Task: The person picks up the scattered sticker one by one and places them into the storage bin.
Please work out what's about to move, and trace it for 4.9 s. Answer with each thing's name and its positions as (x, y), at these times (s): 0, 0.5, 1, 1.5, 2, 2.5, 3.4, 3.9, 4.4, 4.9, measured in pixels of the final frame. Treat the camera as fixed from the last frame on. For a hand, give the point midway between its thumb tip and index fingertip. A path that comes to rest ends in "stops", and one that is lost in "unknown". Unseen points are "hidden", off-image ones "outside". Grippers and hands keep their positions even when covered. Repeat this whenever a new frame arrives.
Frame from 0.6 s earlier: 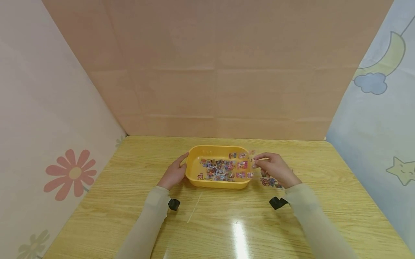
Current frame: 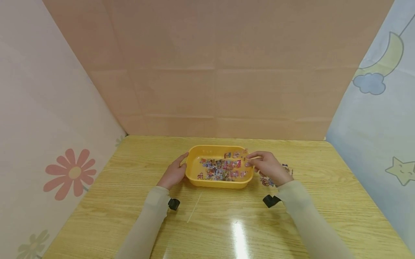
clear sticker sheet with pink cartoon figures: (235, 165) (231, 167) (222, 170) stops
right hand: (252, 160) (247, 161) (248, 161) (253, 161) (267, 165) (279, 171) (286, 175) stops

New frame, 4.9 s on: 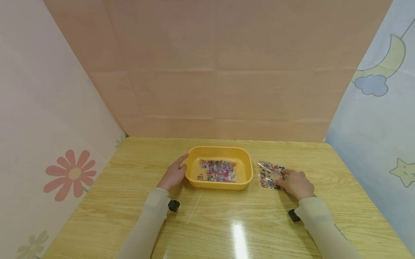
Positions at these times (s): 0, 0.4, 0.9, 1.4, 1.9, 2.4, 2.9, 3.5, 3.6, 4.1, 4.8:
right hand: (284, 177) (284, 177) (286, 176) (285, 176) (285, 177) (290, 176) (291, 179) (291, 175) (291, 174) (293, 171) (295, 167)

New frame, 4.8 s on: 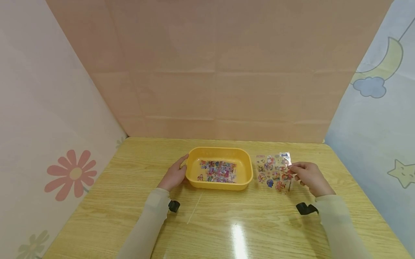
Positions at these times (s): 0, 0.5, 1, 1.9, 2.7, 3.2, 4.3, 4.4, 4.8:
clear sticker sheet with colorful cartoon figures: (274, 168) (273, 166) (268, 165) (261, 162) (252, 161) (246, 163) (233, 167) (232, 168) (216, 171)
right hand: (295, 167) (293, 165) (288, 163) (280, 161) (271, 161) (266, 161) (250, 163) stops

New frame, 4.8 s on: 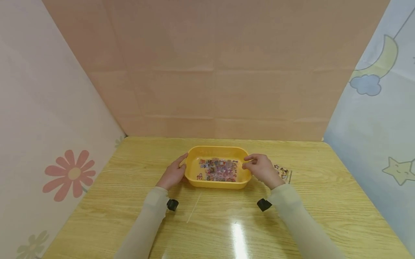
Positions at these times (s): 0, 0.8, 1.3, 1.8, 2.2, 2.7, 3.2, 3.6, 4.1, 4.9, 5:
right hand: (247, 163) (263, 165) (281, 172) (291, 176) (291, 176) stops

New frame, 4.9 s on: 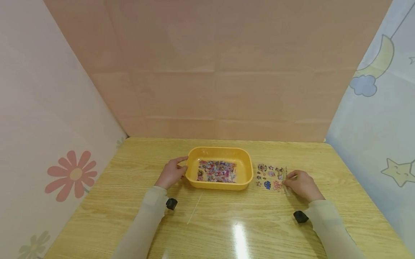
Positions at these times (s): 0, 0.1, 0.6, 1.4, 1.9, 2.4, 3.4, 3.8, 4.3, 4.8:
clear sticker sheet with stars and blue and pink characters: (272, 178) (271, 177) (272, 172) (274, 169) (273, 168) (273, 165) (270, 160) (270, 157) (269, 155) (256, 158)
right hand: (291, 181) (291, 180) (293, 177) (296, 171) (296, 168) (294, 165) (293, 159) (294, 156) (291, 155) (278, 156)

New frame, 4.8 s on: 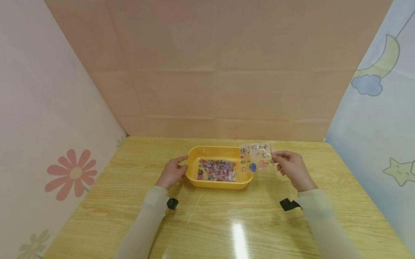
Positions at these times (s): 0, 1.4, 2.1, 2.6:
clear sticker sheet with stars and blue and pink characters: (256, 158) (237, 165) (228, 169) (226, 170)
right hand: (278, 155) (255, 159) (246, 164) (246, 165)

